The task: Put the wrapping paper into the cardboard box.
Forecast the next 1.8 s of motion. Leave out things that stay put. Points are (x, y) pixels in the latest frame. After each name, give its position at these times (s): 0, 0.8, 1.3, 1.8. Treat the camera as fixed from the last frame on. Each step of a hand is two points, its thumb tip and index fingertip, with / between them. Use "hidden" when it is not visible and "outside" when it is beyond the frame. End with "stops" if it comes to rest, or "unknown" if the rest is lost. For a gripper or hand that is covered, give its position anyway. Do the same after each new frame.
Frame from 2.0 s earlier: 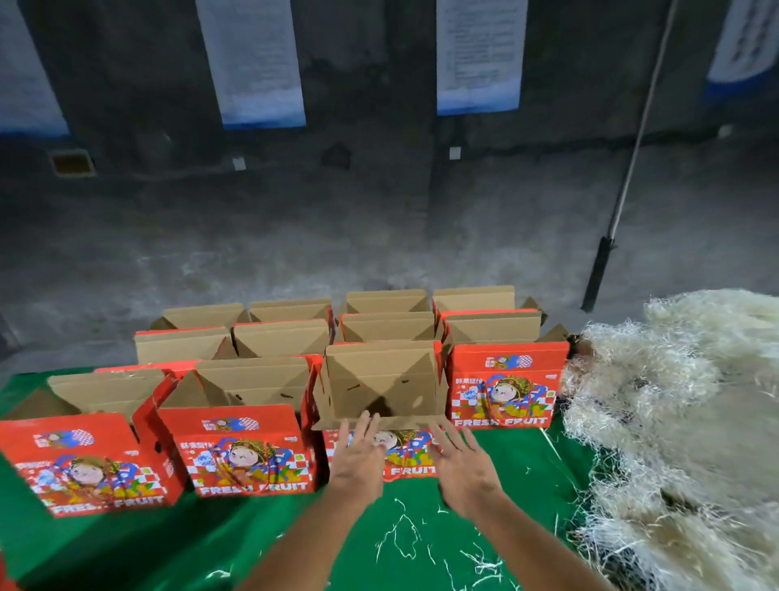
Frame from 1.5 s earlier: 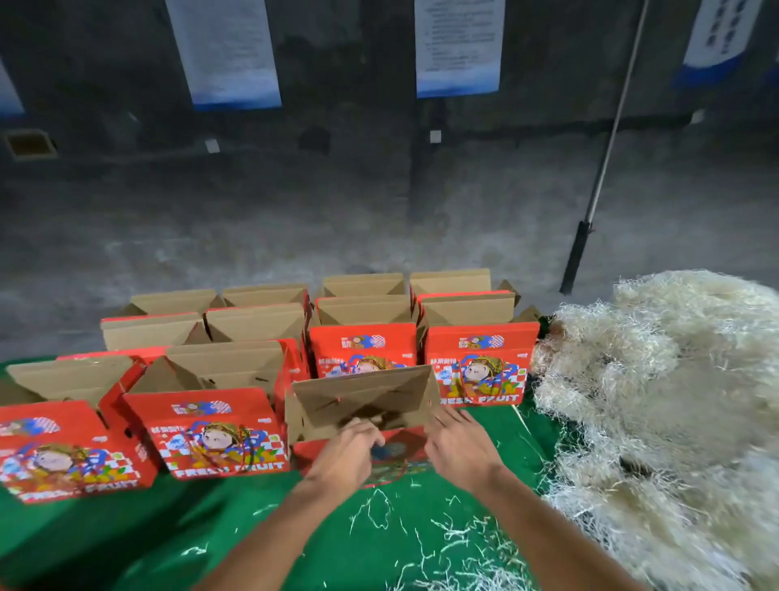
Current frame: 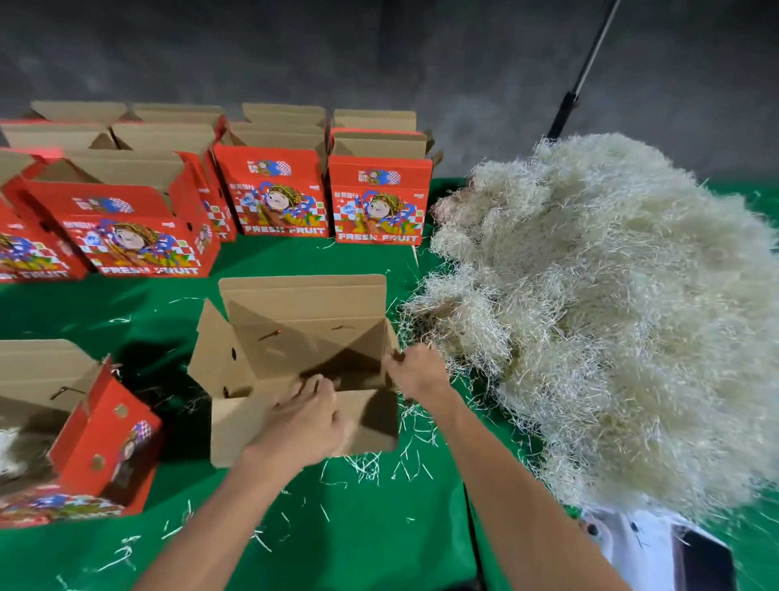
red cardboard fruit box: (304, 366) (307, 349) stops
bunch of white shredded paper: (453, 319) (453, 319) (439, 304) (441, 283)
left hand: (345, 398)/(339, 398) (334, 365)/(333, 394) (332, 365)/(334, 388) (339, 367)/(339, 392)
right hand: (388, 358)/(399, 375) (438, 351)/(463, 294) (454, 351)/(436, 330) (424, 293)/(436, 293)

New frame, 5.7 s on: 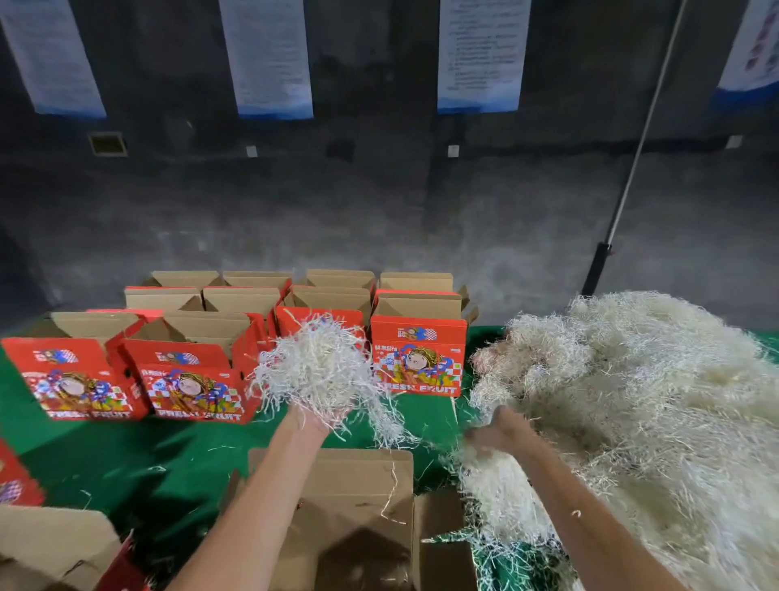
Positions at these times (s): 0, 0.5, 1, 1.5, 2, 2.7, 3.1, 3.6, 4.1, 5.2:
bunch of white shredded paper: hidden (320, 351) (373, 376) (379, 363) (367, 382) (350, 409) (340, 422) (307, 491) (271, 534) (296, 567)

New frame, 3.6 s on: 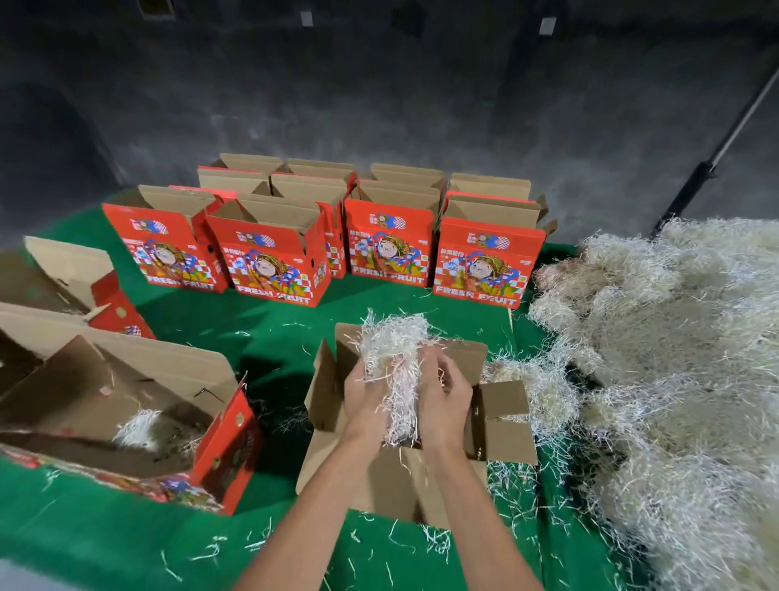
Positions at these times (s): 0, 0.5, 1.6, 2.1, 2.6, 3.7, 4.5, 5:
bunch of white shredded paper: (396, 363) (356, 393) (380, 420) (371, 399) (401, 384) (406, 384) (403, 391) (395, 389)
left hand: (381, 403)/(379, 398) (343, 391)/(338, 382) (380, 388)/(378, 397) unknown
right hand: (428, 349)/(419, 349) (392, 410)/(416, 394) (403, 337)/(404, 360) (395, 363)/(414, 367) (426, 360)/(439, 360) (464, 368)/(454, 361) (454, 388)/(446, 374) (469, 361)/(450, 380)

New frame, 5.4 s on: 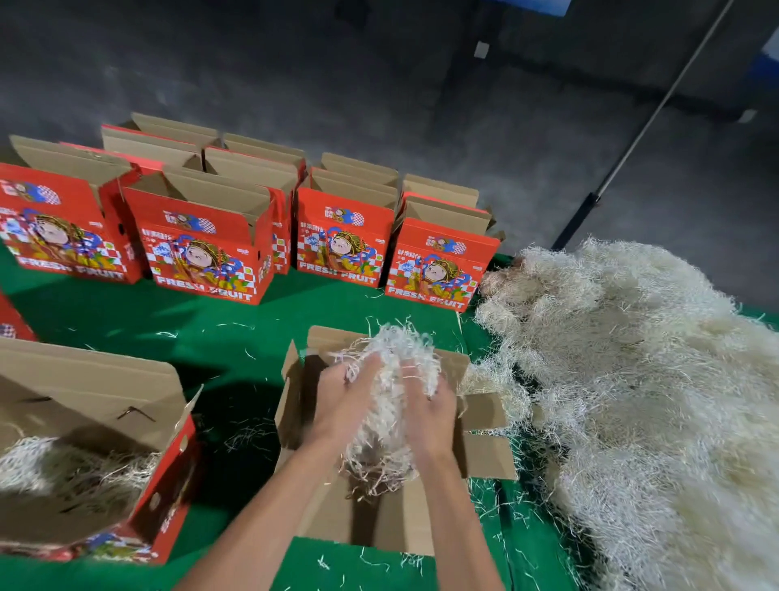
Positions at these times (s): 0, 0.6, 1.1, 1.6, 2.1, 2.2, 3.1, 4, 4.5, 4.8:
bunch of white shredded paper: (388, 396) (387, 400) (371, 387) (381, 392) (397, 395) (386, 368) (386, 403) (380, 411) (375, 368) (382, 406)
left hand: (375, 351)/(358, 365) (397, 358)/(380, 359) (335, 331)/(365, 344) (357, 360)/(351, 377) (345, 349)/(352, 365) (369, 370)/(348, 386) (391, 362)/(369, 377) (355, 371)/(332, 376) (383, 360)/(356, 378) (352, 355)/(315, 383)
right hand: (404, 361)/(404, 366) (401, 385)/(393, 370) (393, 381)/(409, 376) (409, 389)/(411, 375) (435, 378)/(423, 373) (389, 377)/(390, 380) (423, 367)/(399, 397) (439, 384)/(429, 406) (397, 371)/(396, 369) (455, 376)/(447, 385)

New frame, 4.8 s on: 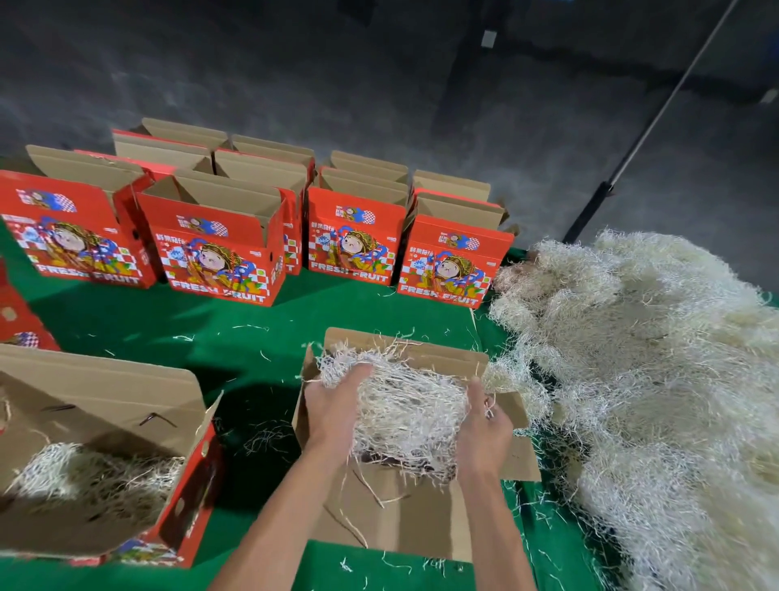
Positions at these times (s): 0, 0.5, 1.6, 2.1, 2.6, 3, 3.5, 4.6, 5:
bunch of white shredded paper: (402, 408) (408, 394) (389, 391) (397, 413) (388, 385) (390, 414) (377, 411) (397, 412) (397, 415)
left hand: (371, 357)/(333, 385) (404, 385)/(369, 382) (319, 352)/(330, 360) (367, 368)/(332, 380) (387, 359)/(387, 368) (373, 361)/(350, 406) (378, 383)/(350, 376) (399, 382)/(365, 366) (375, 369)/(330, 360)
right hand: (477, 377)/(467, 386) (440, 385)/(425, 391) (514, 382)/(495, 394) (459, 382)/(450, 379) (405, 384)/(401, 385) (438, 377)/(426, 422) (461, 394)/(459, 391) (410, 394)/(424, 378) (451, 379)/(455, 376)

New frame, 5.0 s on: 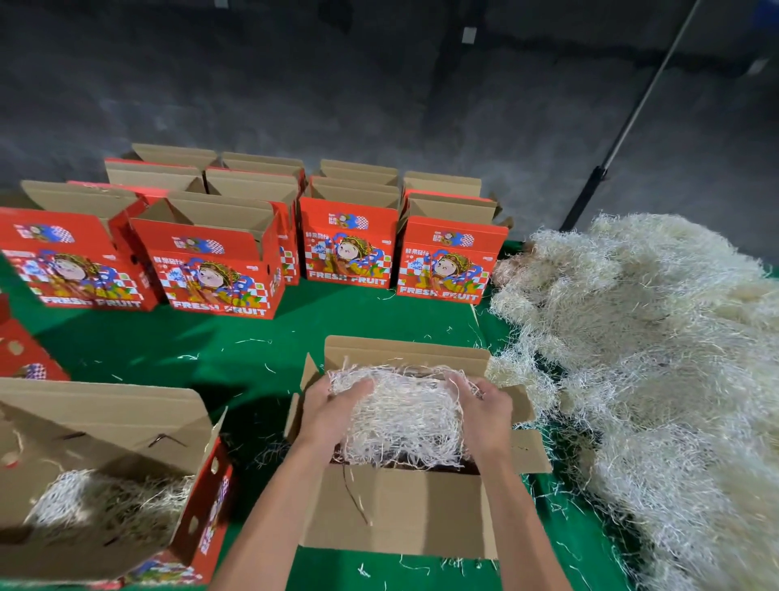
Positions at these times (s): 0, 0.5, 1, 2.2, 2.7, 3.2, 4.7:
bunch of white shredded paper: (402, 417) (411, 405) (398, 414) (408, 420) (399, 406) (404, 391) (408, 451)
left hand: (376, 373)/(332, 368) (350, 366)/(313, 370) (342, 386)/(331, 367) (353, 366)/(334, 390) (356, 404)/(348, 386) (383, 407)/(382, 401) (383, 429)/(394, 432)
right hand: (453, 377)/(458, 374) (493, 368)/(484, 398) (465, 403)/(482, 380) (482, 366)/(477, 396) (451, 343)/(446, 367) (453, 357)/(445, 367) (421, 428)/(406, 427)

